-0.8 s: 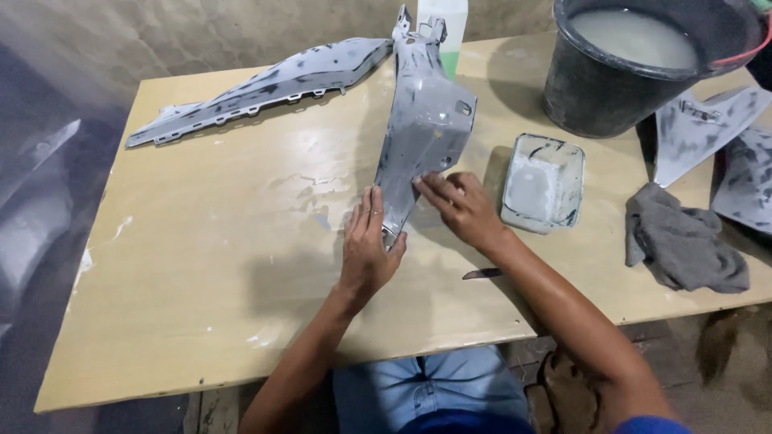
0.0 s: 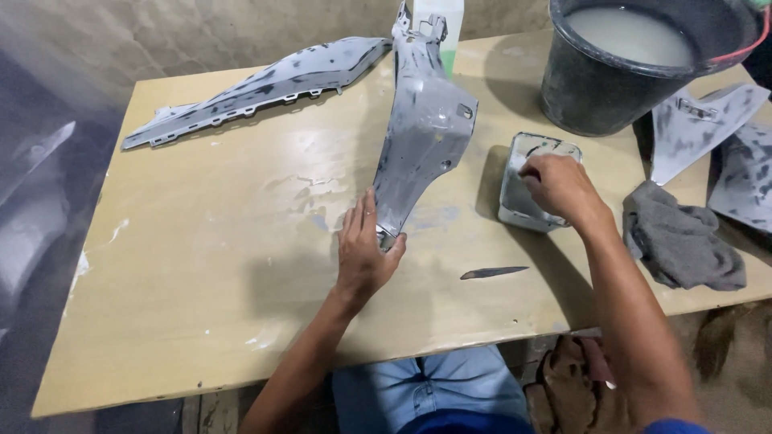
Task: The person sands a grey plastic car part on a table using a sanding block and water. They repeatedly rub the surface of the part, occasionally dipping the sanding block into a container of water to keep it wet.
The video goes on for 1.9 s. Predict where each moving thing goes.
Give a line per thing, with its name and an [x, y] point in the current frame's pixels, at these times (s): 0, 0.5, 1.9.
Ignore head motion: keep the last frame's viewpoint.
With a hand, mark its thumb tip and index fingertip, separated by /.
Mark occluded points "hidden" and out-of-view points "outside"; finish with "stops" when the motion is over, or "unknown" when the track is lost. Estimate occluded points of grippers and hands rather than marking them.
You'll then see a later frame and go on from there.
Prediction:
grey angular plastic fairing panel: [422, 130] [420, 128] [464, 147]
left hand: [402, 238]/[372, 189] [404, 237]/[366, 195] [401, 249]/[383, 205]
right hand: [529, 181]/[525, 180] [537, 170]/[523, 159] [431, 209]/[407, 210]

